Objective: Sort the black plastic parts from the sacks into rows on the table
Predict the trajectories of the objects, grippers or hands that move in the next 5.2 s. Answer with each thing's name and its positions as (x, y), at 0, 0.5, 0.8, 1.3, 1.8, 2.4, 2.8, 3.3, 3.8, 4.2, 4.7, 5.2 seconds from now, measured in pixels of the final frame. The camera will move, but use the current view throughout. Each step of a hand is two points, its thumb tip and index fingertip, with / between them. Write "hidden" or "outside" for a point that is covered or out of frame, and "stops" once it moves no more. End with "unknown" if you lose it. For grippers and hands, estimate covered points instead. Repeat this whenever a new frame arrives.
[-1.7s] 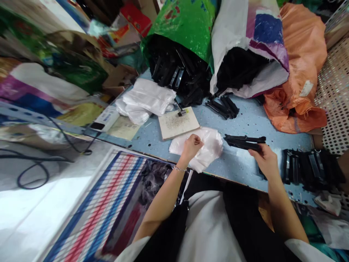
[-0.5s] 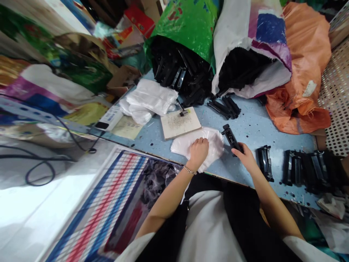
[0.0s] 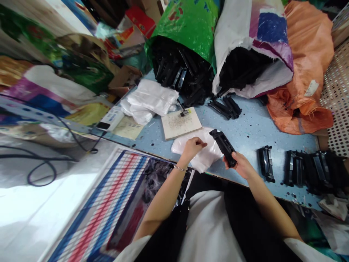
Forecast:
black plastic part: (224, 147) (221, 150) (219, 151) (214, 151) (217, 143) (176, 194) hidden hidden hidden hidden hidden hidden
black plastic part: (266, 163) (266, 163) (266, 163) (266, 163) (266, 163) (268, 163) (249, 153) (248, 148) (212, 139) (222, 141) (222, 163) (224, 158)
small clear plastic bag: (203, 148) (202, 149) (202, 150) (202, 145) (215, 141) (176, 194) hidden hidden hidden hidden hidden hidden
small clear plastic bag: hidden hidden hidden hidden hidden hidden hidden (205, 147) (198, 151) (200, 147) (211, 148) (215, 147)
left hand: (205, 144)/(203, 145) (202, 143)/(203, 144) (197, 143)/(201, 143) (193, 147)/(199, 134) (212, 167)/(226, 155) (169, 193)/(176, 187) (203, 153)/(201, 154) (205, 146)/(201, 149) (197, 145)/(191, 147) (192, 147)/(199, 140) (204, 154)/(215, 141) (209, 163)/(219, 149)
right hand: (232, 152)/(225, 156) (225, 157)/(224, 149) (224, 158)/(224, 149) (224, 150)/(217, 158) (217, 157)/(220, 146) (259, 153)/(268, 144) (255, 164)/(244, 162) (245, 156)/(248, 148) (216, 140)/(212, 140) (226, 143)/(221, 143) (224, 161)/(216, 166) (229, 158)/(221, 158)

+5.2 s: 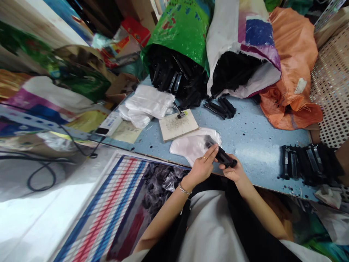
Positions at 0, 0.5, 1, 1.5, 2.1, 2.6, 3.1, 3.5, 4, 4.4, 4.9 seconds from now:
black plastic part: (215, 110) (215, 110) (215, 110) (215, 110) (210, 128) (233, 143) (240, 151) (256, 146) stops
black plastic part: (227, 107) (227, 107) (227, 107) (227, 107) (227, 107) (227, 107) (227, 107) (221, 116) (231, 138) (225, 139) (234, 153)
left hand: (206, 161)/(215, 146) (208, 158)/(211, 142) (219, 172)/(223, 155) (166, 188)/(171, 186) (208, 137)/(207, 130) (234, 143)/(226, 131) (234, 149)/(234, 144) (223, 131)/(216, 124) (233, 138)/(229, 133) (226, 137)/(227, 138) (228, 151)/(231, 142)
right hand: (226, 155)/(218, 156) (225, 152)/(219, 149) (221, 158)/(219, 165) (214, 131)/(211, 127) (217, 138)/(216, 131) (236, 138)/(236, 140) (228, 125)/(228, 125) (226, 126)/(225, 120) (231, 130)/(233, 132) (226, 153)/(229, 152) (256, 100)/(260, 96)

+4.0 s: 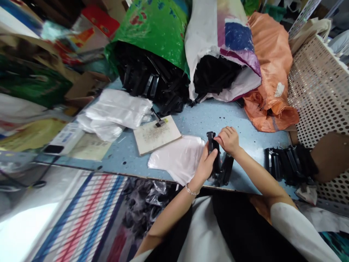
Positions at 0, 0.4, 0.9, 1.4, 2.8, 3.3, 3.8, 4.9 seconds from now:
black plastic part: (214, 151) (208, 151) (218, 166) (221, 166) stops
black plastic part: hidden hidden hidden (218, 133) hidden (217, 163) stops
black plastic part: hidden hidden hidden hidden hidden hidden (205, 132) (213, 167)
left hand: (216, 149)/(213, 143) (210, 147)/(212, 147) (214, 160)/(216, 150) (215, 136)/(217, 135) unknown
right hand: (214, 140)/(217, 140) (211, 164)/(215, 162) (240, 105)/(243, 101) (223, 156)/(221, 150) (228, 135)/(224, 138) (214, 96)/(214, 89) (218, 137)/(217, 148) (212, 109)/(210, 111)

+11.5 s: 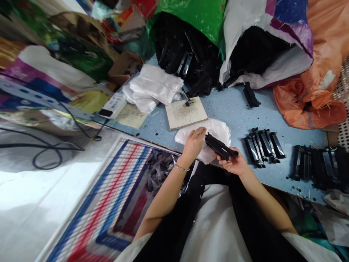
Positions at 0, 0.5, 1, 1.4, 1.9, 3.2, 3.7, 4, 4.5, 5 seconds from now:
black plastic part: (266, 146) (266, 146) (266, 146) (266, 146) (266, 146) (255, 143) (253, 146) (227, 149) (222, 152) (226, 151)
black plastic part: (253, 150) (253, 150) (251, 144) (243, 148) (235, 143) hidden hidden hidden hidden hidden
black plastic part: (220, 147) (211, 145) hidden hidden hidden hidden hidden hidden hidden hidden
left hand: (201, 137)/(209, 132) (218, 169)/(226, 156) (184, 187)/(183, 187) (211, 143)/(213, 144) (204, 142)/(209, 141) (192, 181)/(187, 184) (212, 140)/(209, 143) (207, 140)/(205, 139) (207, 140)/(205, 137) (196, 141)/(201, 143)
right hand: (226, 147)/(216, 153) (210, 172)/(210, 155) (247, 150)/(249, 142) (253, 148)/(243, 139) (240, 154)/(239, 149) (256, 152)/(262, 140) (254, 154)/(253, 152) (234, 149)/(222, 156) (230, 152)/(219, 158) (230, 152)/(222, 156)

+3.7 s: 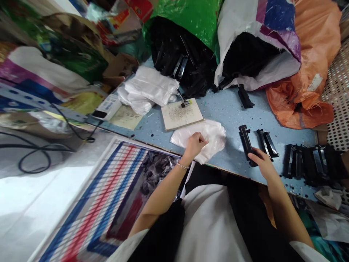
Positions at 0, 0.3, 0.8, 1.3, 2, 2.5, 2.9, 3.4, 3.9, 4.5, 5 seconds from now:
black plastic part: (268, 144) (268, 144) (268, 144) (268, 144) (268, 144) (268, 144) (248, 140) (230, 144) (217, 148) (222, 151) (195, 167)
black plastic part: (247, 145) (221, 148) (216, 151) (220, 150) (215, 144) hidden hidden hidden hidden hidden hidden
small clear plastic bag: (205, 140) (203, 142) (202, 142) (200, 142) (214, 141) hidden hidden hidden hidden hidden hidden
small clear plastic bag: hidden hidden hidden hidden hidden hidden hidden (205, 141) (205, 140) (208, 140) (193, 163)
left hand: (208, 141)/(204, 143) (202, 140)/(200, 139) (202, 140)/(201, 138) (191, 142)/(197, 143) (215, 166)/(226, 155) (179, 189)/(178, 189) (210, 147)/(207, 145) (207, 140)/(205, 141) (197, 143)/(204, 134) (204, 148)/(208, 133) (188, 181)/(195, 170)
right hand: (248, 153)/(247, 151) (228, 148)/(217, 156) (224, 151)/(214, 158) (225, 151)/(217, 155) (215, 158)/(215, 155) (265, 151)/(273, 146) (249, 151)/(248, 148) (239, 151)/(227, 157) (224, 149)/(212, 153) (230, 151)/(217, 155) (218, 173)/(211, 158)

